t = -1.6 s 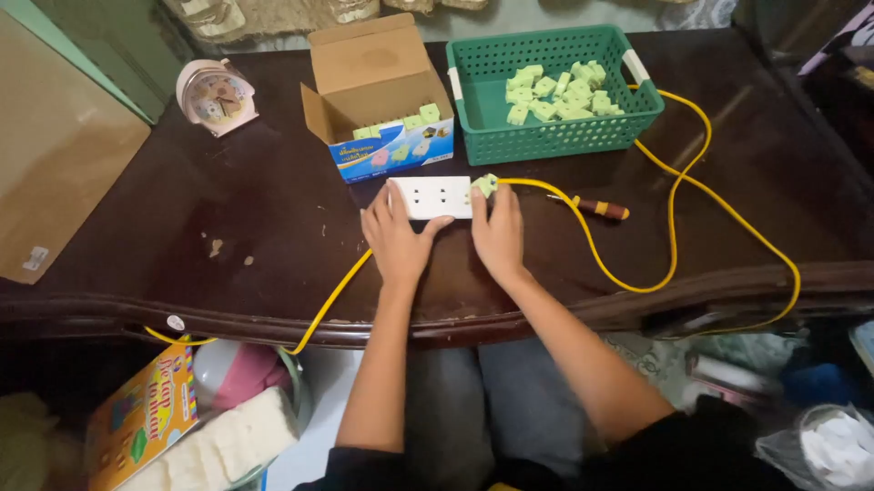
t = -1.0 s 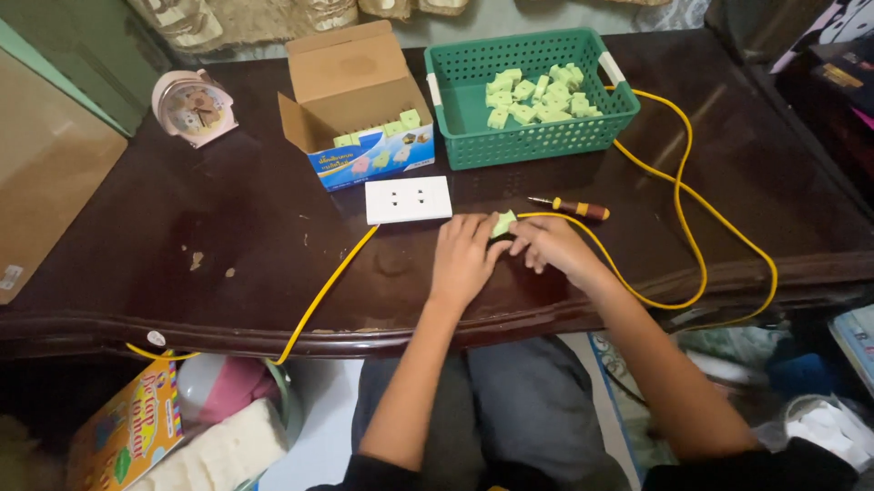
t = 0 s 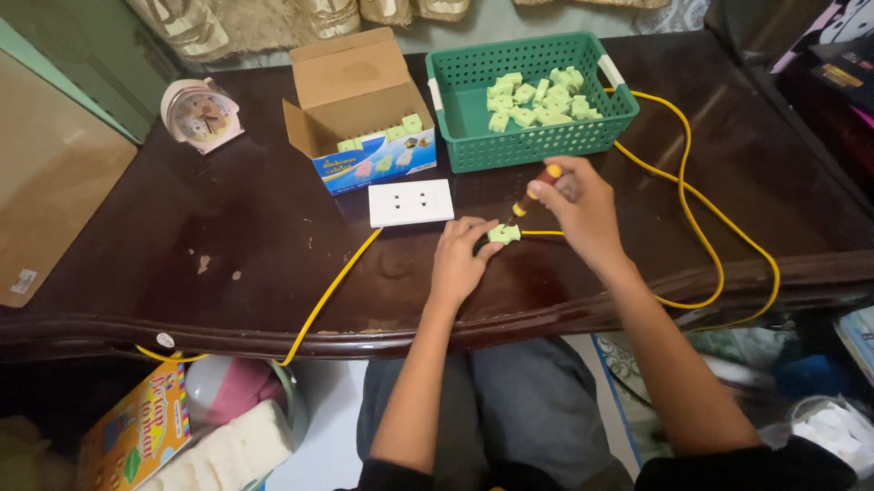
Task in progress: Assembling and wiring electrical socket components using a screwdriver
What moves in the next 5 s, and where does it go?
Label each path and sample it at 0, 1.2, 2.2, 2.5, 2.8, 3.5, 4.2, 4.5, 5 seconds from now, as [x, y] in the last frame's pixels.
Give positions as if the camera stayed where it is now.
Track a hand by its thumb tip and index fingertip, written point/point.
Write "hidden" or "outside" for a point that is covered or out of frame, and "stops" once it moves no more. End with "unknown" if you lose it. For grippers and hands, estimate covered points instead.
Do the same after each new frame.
maroon and yellow screwdriver: [534, 192] [506, 202] [506, 206] [511, 201] [510, 199] [503, 199] [505, 200] [510, 203] [504, 197]
right hand: [531, 186]/[549, 161] [506, 190]/[502, 174] [508, 187]/[502, 162] [508, 187]/[511, 174] [518, 182]/[506, 173] [508, 181]/[501, 171] [513, 175]/[497, 168] [503, 189]/[517, 177] [519, 170]/[500, 164]

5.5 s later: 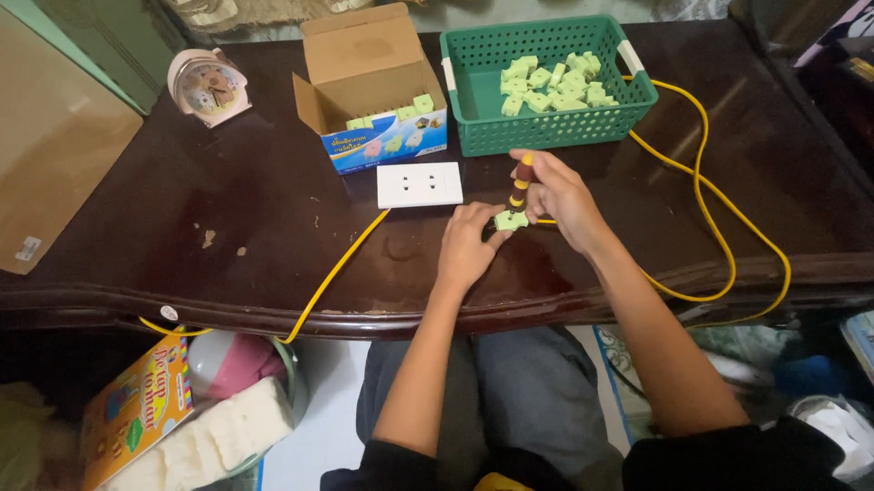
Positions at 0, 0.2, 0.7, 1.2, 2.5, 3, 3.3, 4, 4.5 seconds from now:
light green plug housing: [511, 220] [511, 219] [511, 220] [510, 219] [510, 220] [517, 239] stops
maroon and yellow screwdriver: [522, 183] [523, 185] [522, 180] [520, 181] [530, 176] [535, 180] [534, 181] [561, 173] [557, 184]
left hand: [509, 234]/[504, 209] [508, 231]/[503, 209] [508, 232]/[503, 207] [509, 232]/[503, 208] [508, 234]/[502, 201] [516, 258]/[492, 190] [520, 256]/[493, 194] [539, 258]/[506, 213] [527, 262]/[508, 228]
right hand: [535, 156]/[512, 152] [523, 164]/[525, 156] [540, 151]/[521, 146] [529, 160]/[516, 157] [531, 156]/[530, 153] [537, 156]/[536, 157] [539, 156]/[538, 159] [568, 163]/[574, 161] [562, 196]/[572, 186]

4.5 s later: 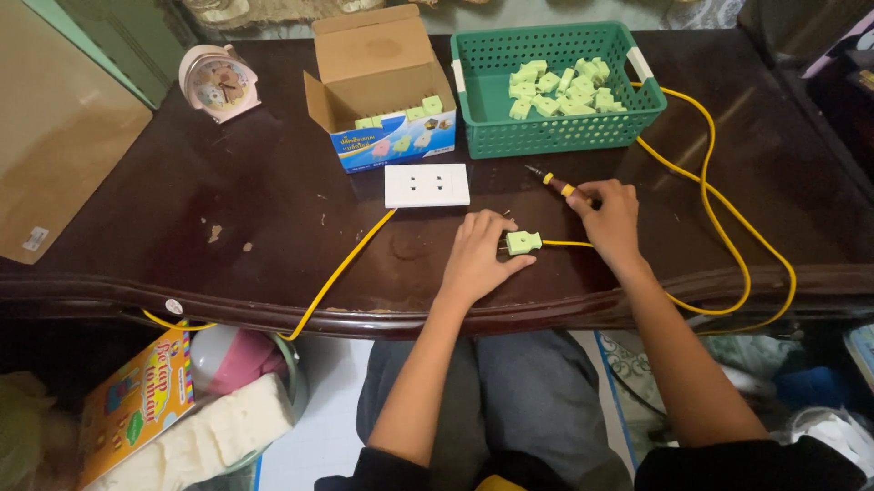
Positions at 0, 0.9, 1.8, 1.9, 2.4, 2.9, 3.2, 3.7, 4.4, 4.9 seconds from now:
brass plug pin: hidden hidden [506, 248] [506, 248] [506, 233] [505, 223] [506, 224] [491, 223] [479, 231] [476, 228]
brass plug pin: hidden hidden hidden hidden hidden [507, 219] [507, 221] [493, 226] [480, 235] [479, 231]
left hand: [531, 265]/[514, 230] [521, 256]/[508, 235] [528, 264]/[513, 217] [531, 273]/[511, 215] [529, 270]/[511, 224] [507, 236]/[501, 216] [499, 228]/[497, 221] [483, 226]/[483, 224] [479, 239]/[471, 238] [473, 231]/[467, 234]
right hand: [568, 200]/[578, 191] [539, 235]/[546, 236] [536, 244]/[537, 243] [536, 243]/[537, 241] [539, 235]/[538, 233] [548, 221]/[548, 216] [541, 224]/[542, 218] [540, 216]/[542, 203] [556, 207]/[569, 197] [556, 216]/[556, 190]

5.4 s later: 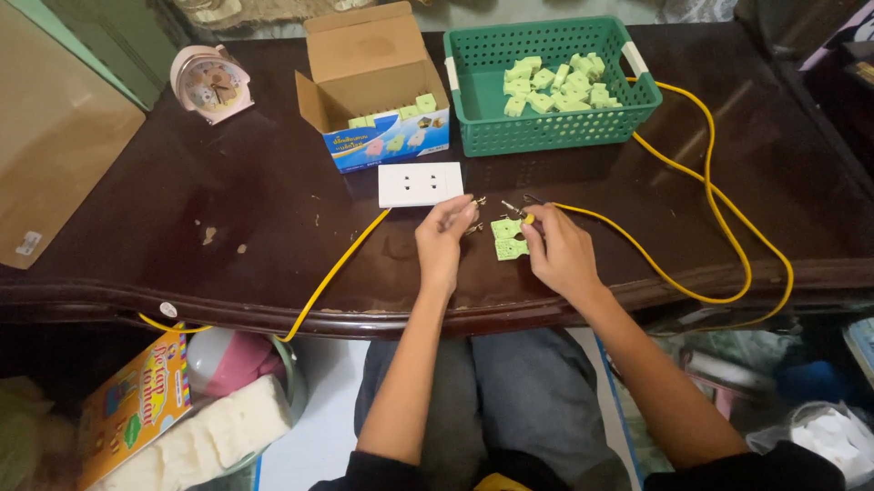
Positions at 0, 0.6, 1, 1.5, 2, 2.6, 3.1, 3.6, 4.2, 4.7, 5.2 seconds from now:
brass plug pin: [478, 202] [497, 206] stops
left hand: [473, 208]/[470, 195] [492, 214]/[489, 203] [492, 214]/[489, 204] [494, 216]/[491, 206] [493, 219]/[491, 209] [495, 220]/[493, 209] stops

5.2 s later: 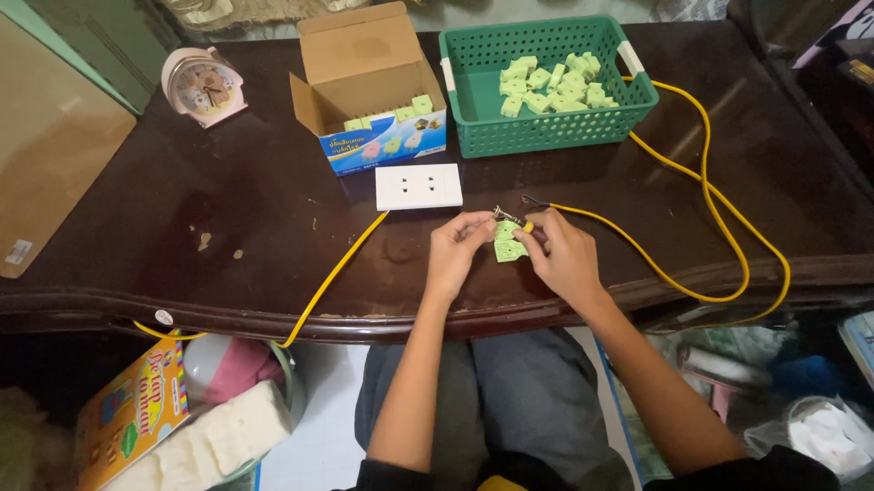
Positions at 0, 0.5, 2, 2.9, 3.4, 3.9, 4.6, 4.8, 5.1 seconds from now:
brass plug pin: [496, 213] [494, 212] [496, 213] [496, 212] [496, 213] [497, 216] [497, 221] [501, 236] [502, 247]
left hand: [495, 227]/[492, 215] [494, 225]/[492, 213] [494, 226]/[493, 215] [494, 227]/[494, 215] [495, 227]/[493, 216] [495, 228]/[493, 216] [495, 230]/[494, 219] [498, 242]/[499, 232] [493, 249]/[502, 246]
right hand: [517, 235]/[529, 222] [517, 227]/[520, 216] [512, 237]/[530, 201] [518, 230]/[522, 213] [517, 234]/[526, 225] [514, 240]/[528, 228] [518, 231]/[535, 224] stops

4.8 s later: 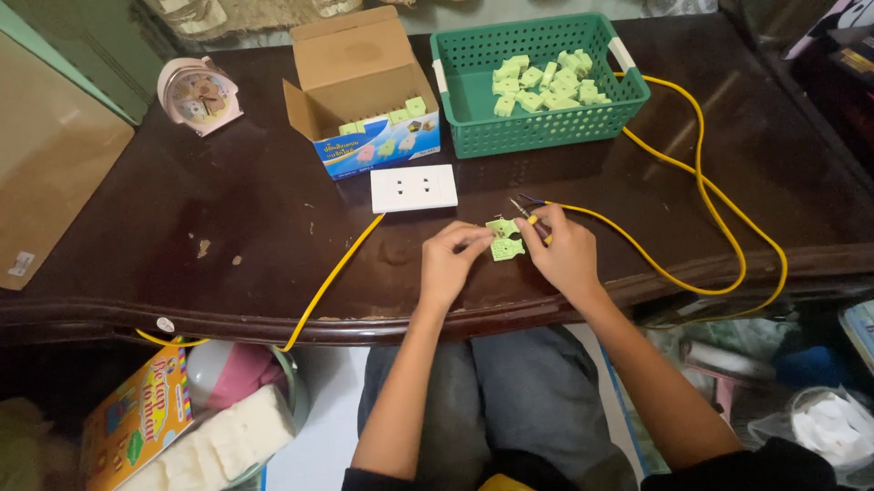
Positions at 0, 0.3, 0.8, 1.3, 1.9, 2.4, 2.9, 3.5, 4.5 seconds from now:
brass plug pin: hidden [474, 228] [473, 230] [472, 232] [483, 207] [487, 209] stops
left hand: [493, 241]/[494, 230] [488, 248]/[497, 244] [481, 240]/[486, 233] [469, 232]/[460, 237] [478, 219]/[478, 210] [484, 218]/[484, 209] [486, 224]/[486, 215] stops
right hand: [517, 225]/[535, 219] [518, 225]/[537, 220] [516, 230]/[535, 215] [511, 230]/[516, 215] [510, 235]/[520, 220] [510, 233]/[515, 218] [509, 236]/[522, 206] [513, 227]/[516, 219] [508, 234]/[519, 222]

